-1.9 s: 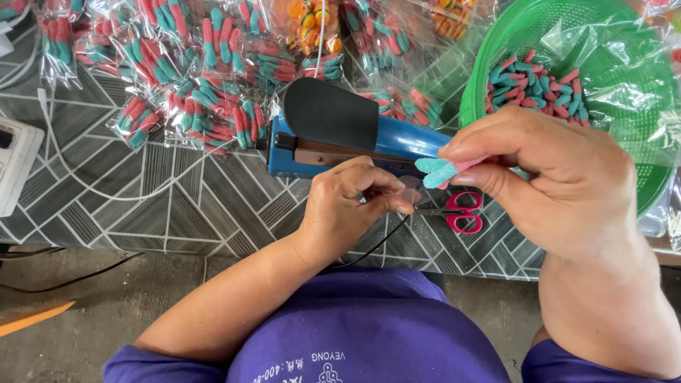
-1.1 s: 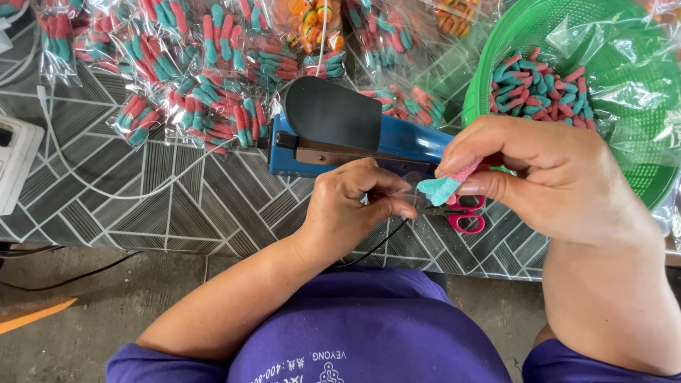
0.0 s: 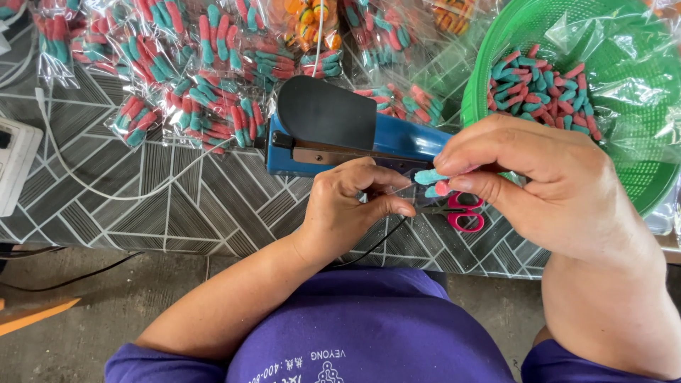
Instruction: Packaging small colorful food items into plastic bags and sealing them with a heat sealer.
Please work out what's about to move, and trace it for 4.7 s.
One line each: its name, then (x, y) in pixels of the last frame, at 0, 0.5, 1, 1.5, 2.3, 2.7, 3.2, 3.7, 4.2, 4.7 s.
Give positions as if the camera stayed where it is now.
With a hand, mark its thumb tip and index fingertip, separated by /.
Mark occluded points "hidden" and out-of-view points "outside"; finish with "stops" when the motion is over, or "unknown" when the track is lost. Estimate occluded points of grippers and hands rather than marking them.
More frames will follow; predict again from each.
bunch of pink and blue gummy candies: (435, 182) (420, 181) (410, 182) (418, 190) (411, 206) (411, 195) (401, 197) (405, 207) (387, 216) (388, 215)
clear plastic bag of gummies: (410, 195) (404, 191) (405, 195) (411, 201) (406, 212) (406, 205) (396, 206) (401, 213) (387, 220) (388, 221)
left hand: (413, 211)/(406, 184) (413, 203)/(409, 171) (413, 201)/(417, 180) (421, 202)/(425, 185) (423, 222)/(409, 167) (421, 220)/(408, 158) (418, 212)/(403, 153) (409, 211)/(398, 151) (415, 229)/(415, 167) (398, 232)/(409, 204)
right hand: (451, 178)/(447, 171) (432, 183)/(422, 174) (433, 172)/(409, 167) (425, 184)/(410, 178) (425, 197)/(407, 196) (424, 199)/(415, 182) (420, 198)/(387, 162) (405, 222)/(400, 195) (424, 206)/(416, 214) (446, 199)/(416, 212)

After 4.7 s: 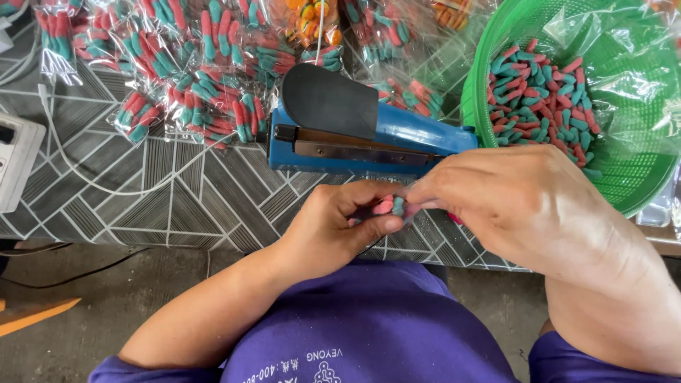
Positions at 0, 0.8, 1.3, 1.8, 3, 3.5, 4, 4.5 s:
bunch of pink and blue gummy candies: (389, 205) (371, 208) hidden hidden hidden hidden hidden hidden
clear plastic bag of gummies: (389, 211) (361, 224) (341, 203) (342, 194) (351, 194) stops
blue heat sealer: (367, 128) (367, 128) (367, 128) (367, 128) (359, 145) (362, 145) stops
left hand: (400, 222)/(411, 194) (369, 223)/(381, 206) (352, 181)/(351, 184) (353, 187)/(348, 201) (361, 179)/(351, 193) (363, 192)/(351, 199) (362, 190)/(359, 191) (362, 188)/(353, 197)
right hand: (448, 187)/(417, 200) (388, 194)/(388, 169) (340, 218)/(329, 184) (329, 233)/(347, 142) (277, 107)/(275, 35) (273, 96)/(277, 47) (274, 96)/(283, 49) (274, 96)/(284, 55)

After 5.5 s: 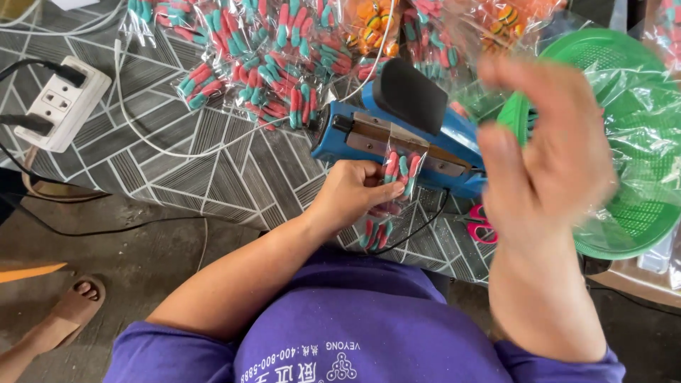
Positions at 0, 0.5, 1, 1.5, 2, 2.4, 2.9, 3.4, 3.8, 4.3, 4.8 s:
clear plastic bag of gummies: (393, 189) (390, 188) (386, 189) (391, 190) (387, 191) (403, 180) (387, 191) (378, 205) (449, 209) (464, 215) (466, 208)
pink-handled scissors: (478, 222) (478, 222) (478, 222) (478, 222) (478, 222) (478, 222) (478, 222) (477, 225) (485, 278) (481, 296) (476, 291)
left hand: (404, 185)/(399, 191) (401, 184)/(399, 188) (399, 186)/(393, 192) (400, 186)/(395, 192) (398, 186)/(391, 192) (411, 187)/(396, 188) (383, 210)/(365, 136) (359, 248)/(390, 209) (416, 242)/(467, 213) (437, 247)/(497, 210) (437, 239)/(498, 204)
right hand: (495, 124)/(495, 73) (428, 178)/(419, 141) (419, 179)/(393, 135) (433, 181)/(427, 148) (404, 186)/(394, 136) (443, 207)/(442, 197) (434, 239)/(436, 226) (487, 242)/(481, 211) (494, 288)/(482, 254) (478, 305)/(456, 272) (471, 298)/(458, 262)

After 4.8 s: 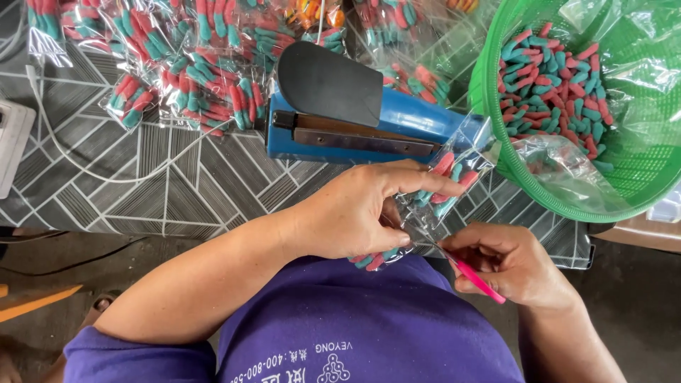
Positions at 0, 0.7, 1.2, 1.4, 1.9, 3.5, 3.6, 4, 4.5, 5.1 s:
clear plastic bag of gummies: (431, 200) (435, 209) (426, 200) (407, 199) (408, 163) hidden hidden hidden hidden hidden
blue heat sealer: (371, 119) (371, 119) (371, 119) (371, 119) (371, 119) (371, 119) (371, 119) (371, 119) (371, 119) (363, 77)
pink-handled scissors: (468, 273) (458, 270) (455, 264) (473, 222) (479, 210) stops
clear plastic bag of gummies: hidden hidden hidden hidden hidden hidden hidden hidden (551, 83) (284, 202)
left hand: (404, 237)/(464, 192) (412, 248)/(468, 203) (402, 245)/(451, 200) (380, 233)/(424, 208) (389, 191)/(422, 171) outside outside (276, 111)/(277, 76) (352, 183)/(354, 121) (290, 191)/(289, 166)
right hand: (456, 289)/(441, 249) (442, 283)/(436, 250) (451, 267)/(442, 244) (489, 221)/(475, 198) (424, 189)/(433, 167) outside outside outside (645, 29)/(531, 60) (389, 84)/(388, 36)

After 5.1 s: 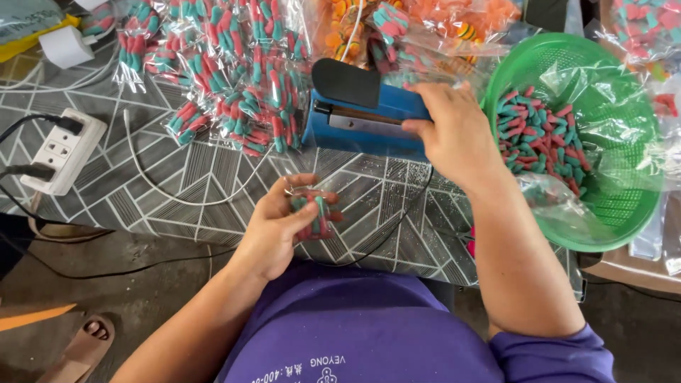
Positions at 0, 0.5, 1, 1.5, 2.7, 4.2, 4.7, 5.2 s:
blue heat sealer: (385, 115) (388, 160) (390, 162) (384, 166) (384, 167) (388, 158) (388, 158) (387, 166)
clear plastic bag of gummies: (311, 214) (362, 212) (387, 194) (386, 191) (385, 189) (386, 189) (388, 201) (386, 202)
left hand: (318, 203)/(318, 184) (378, 225)/(372, 186) (397, 200)/(394, 214) (398, 197)/(403, 210) (396, 195)/(401, 215) (401, 196)/(395, 214) (396, 216)/(396, 225) (395, 214)/(398, 225)
right hand: (407, 122)/(408, 85) (416, 169)/(432, 117) (404, 239)/(396, 230) (389, 105)/(381, 64) (361, 113)/(373, 71) (419, 198)/(396, 163) (460, 140)/(444, 123) (375, 106)/(381, 81)

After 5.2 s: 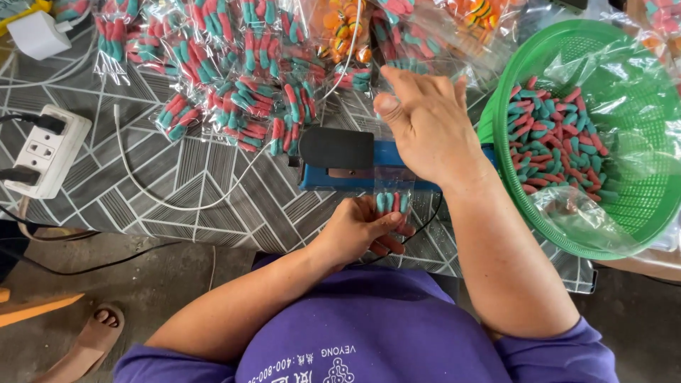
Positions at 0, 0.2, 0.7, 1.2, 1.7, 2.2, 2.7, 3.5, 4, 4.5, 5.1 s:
clear plastic bag of gummies: (393, 199) (394, 200) (394, 201) (393, 202) (395, 204) (392, 201) (383, 204) (393, 242) (400, 231) (402, 218) (399, 219)
left hand: (403, 212)/(405, 221) (403, 211)/(405, 220) (406, 212)/(404, 217) (407, 210)/(401, 221) (407, 213)/(402, 221) (408, 213)/(402, 220) (406, 214)/(397, 222) (389, 183)/(401, 183) (424, 205)/(438, 201) (422, 199)/(434, 198) (423, 201)/(433, 198)
right hand: (382, 101)/(387, 69) (375, 102)/(383, 70) (378, 102)/(384, 81) (382, 96)/(384, 95) (496, 149)/(484, 129) (423, 198)/(412, 158) (406, 203)/(383, 161) (395, 247)/(395, 249) (416, 231)/(421, 220) (595, 126)/(598, 114) (583, 136)/(584, 121)

